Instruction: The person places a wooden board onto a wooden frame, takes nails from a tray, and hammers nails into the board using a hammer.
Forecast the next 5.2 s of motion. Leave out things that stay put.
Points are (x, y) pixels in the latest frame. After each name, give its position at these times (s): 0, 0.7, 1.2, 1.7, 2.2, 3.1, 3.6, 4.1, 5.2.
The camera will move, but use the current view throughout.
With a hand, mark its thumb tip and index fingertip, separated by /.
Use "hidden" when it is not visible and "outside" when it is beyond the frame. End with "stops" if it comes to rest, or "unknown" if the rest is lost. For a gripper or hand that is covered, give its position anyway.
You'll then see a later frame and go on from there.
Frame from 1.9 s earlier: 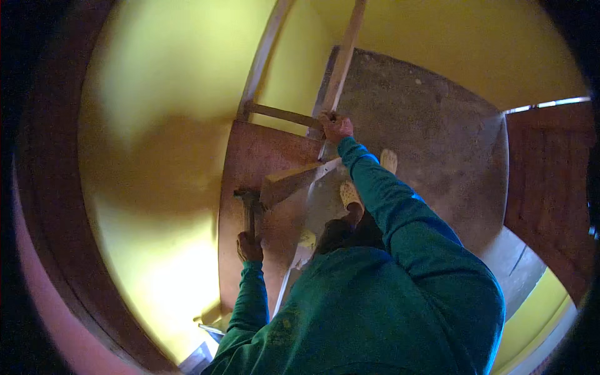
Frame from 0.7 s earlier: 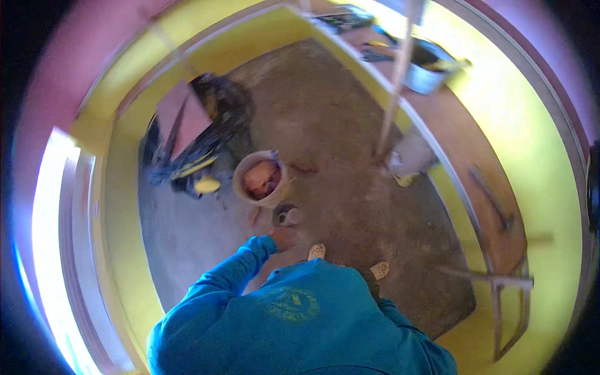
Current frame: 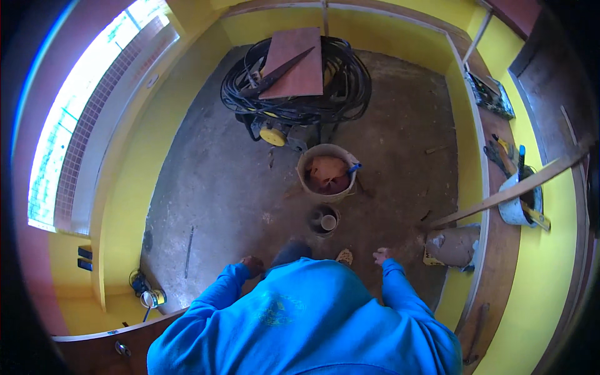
reddish-brown plywood board: (292, 63) (292, 63) (304, 67) (311, 69) (311, 83) (399, 95) (410, 194) (472, 239) outside
dark hand saw: (276, 75) (276, 75) (267, 66) (260, 80) (264, 82) (264, 82) (264, 82) (264, 82) hidden
left hand: (264, 270)/(260, 269) (263, 100)/(260, 87) (250, 103)/(251, 91) (240, 113)/(241, 103) (278, 124)/(281, 130) (357, 88)/(375, 101) (455, 171)/(463, 201) (479, 216)/(477, 236) (414, 333)/(415, 325)
right hand: (372, 259)/(377, 253) (320, 111)/(327, 109) (336, 93)/(348, 102) (364, 91)/(376, 102) (361, 125)/(371, 138) (359, 254)/(377, 262) (357, 324)/(363, 328) (395, 350)/(410, 357) outside

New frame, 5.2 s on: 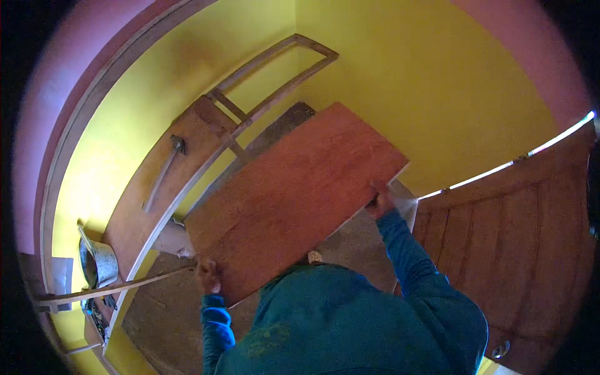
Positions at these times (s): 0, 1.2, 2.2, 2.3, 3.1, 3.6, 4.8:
reddish-brown plywood board: (295, 199) (280, 105) (273, 103) (270, 102) (262, 96) (269, 92) (265, 83)
left hand: (209, 262)/(210, 260) (231, 138)/(225, 145) (267, 131)/(261, 140) (266, 136)/(264, 145) (245, 138)/(256, 138) (234, 151)/(243, 149) (191, 208)/(186, 214)
right hand: (372, 183)/(369, 174) (329, 84)/(325, 84) (309, 72)/(310, 78) (307, 71)/(309, 78) (310, 72)/(314, 79) (306, 76)/(310, 73) (229, 115)/(224, 104)

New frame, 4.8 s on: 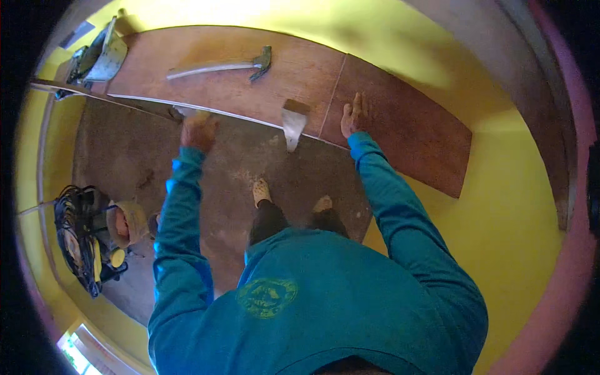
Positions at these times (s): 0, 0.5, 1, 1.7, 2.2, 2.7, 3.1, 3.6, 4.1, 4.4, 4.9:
claw hammer with wooden handle: (223, 67) (230, 74) (246, 221) (319, 151) (328, 144) (326, 131) (328, 152) (330, 154) (321, 155) (371, 103) (369, 105)
reddish-brown plywood board: (401, 127) (414, 123) (396, 109) (394, 114) stops
left hand: (216, 125)/(208, 119) (214, 85)/(204, 79) (259, 240)/(249, 236) (306, 178)/(298, 172) (322, 177)/(311, 165) (319, 161)/(310, 155) (320, 179)/(315, 170) (320, 187)/(315, 180) (311, 189)/(305, 179) (344, 146)/(338, 133) (344, 148)/(337, 138)
right hand: (346, 107)/(358, 95) (347, 112)/(350, 98) (345, 112)/(345, 96) (345, 112)/(345, 96) (347, 114)/(348, 97) (349, 115)/(351, 97) (349, 113)/(350, 94) (351, 111)/(351, 93) (366, 111)/(371, 93) (374, 114)/(380, 97) unknown

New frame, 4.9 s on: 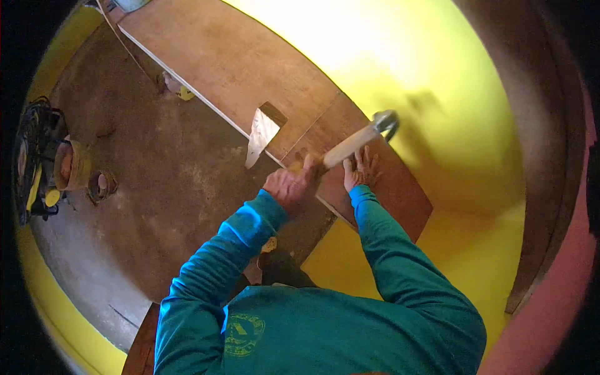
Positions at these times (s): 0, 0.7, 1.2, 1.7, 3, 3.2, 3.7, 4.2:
claw hammer with wooden handle: (349, 147) (295, 163) (289, 183) (291, 185) (261, 171) (272, 174) (220, 274) (130, 244)
left hand: (306, 181)/(303, 169) (279, 187)/(276, 177) (273, 212)/(268, 203) (277, 215)/(270, 205) (248, 196)/(248, 182) (260, 208)/(254, 196) (219, 293)/(214, 287) (139, 266)/(135, 262)

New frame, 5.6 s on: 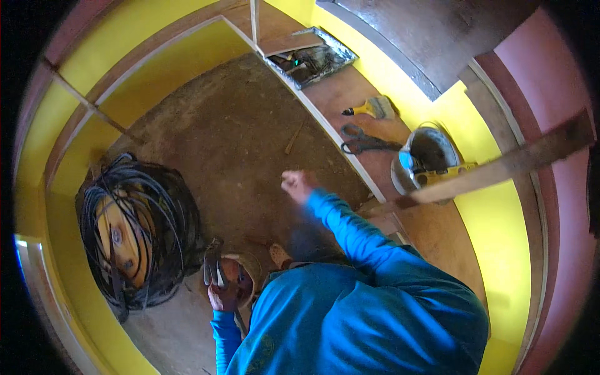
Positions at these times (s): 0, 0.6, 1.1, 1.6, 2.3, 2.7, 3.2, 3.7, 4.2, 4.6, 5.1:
claw hammer with wooden handle: (215, 267) (210, 227) (206, 218) (204, 208) (204, 212) (208, 213) (206, 208) (210, 213) (211, 214) (213, 213) (208, 211)
left hand: (235, 283)/(224, 282) (217, 233)/(208, 231) (207, 225)/(199, 222) (202, 222)/(195, 219) (201, 225)/(196, 221) (206, 227)/(202, 223) (207, 222)/(203, 218) (208, 228)/(203, 222) (208, 229)/(202, 226) (210, 228)/(208, 226) (206, 223)/(201, 223)
right hand: (284, 185)/(285, 177) (343, 62)/(341, 61) (338, 65)/(340, 64) (338, 68)/(340, 69) (334, 87)/(336, 88) (334, 88)/(336, 88) (334, 65)/(332, 64) (338, 47)/(346, 47) (329, 84)/(333, 85) (329, 84)/(334, 83) (333, 75)/(337, 76)

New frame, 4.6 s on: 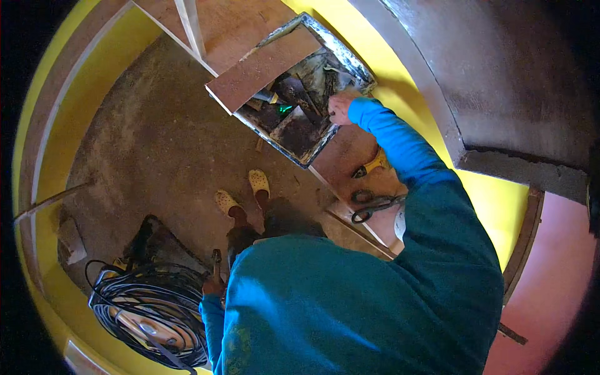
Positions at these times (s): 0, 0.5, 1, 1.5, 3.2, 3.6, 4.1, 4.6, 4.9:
claw hammer with wooden handle: (217, 266) (212, 267) (212, 260) (216, 261) (215, 263) (231, 267) (278, 281) (326, 291) (360, 284)
handful of nails: hidden (327, 94) (343, 85) (338, 96) (319, 103) (323, 87) (264, 186) (197, 294) (236, 344)
left hand: (223, 284)/(219, 281) (218, 283)/(212, 281) (219, 278)/(210, 277) (223, 280)/(217, 279) (225, 279)/(219, 280) (235, 273)/(230, 274) (274, 289)/(272, 291) (335, 285)/(336, 283) (356, 279)/(359, 276)
right hand: (330, 118)/(335, 113) (334, 98)/(338, 97) (347, 68)/(343, 69) (345, 102)/(343, 97) (320, 109)/(322, 105) (331, 93)/(335, 92) (261, 186)/(253, 185) (189, 296)/(193, 300) (230, 348)/(236, 350)

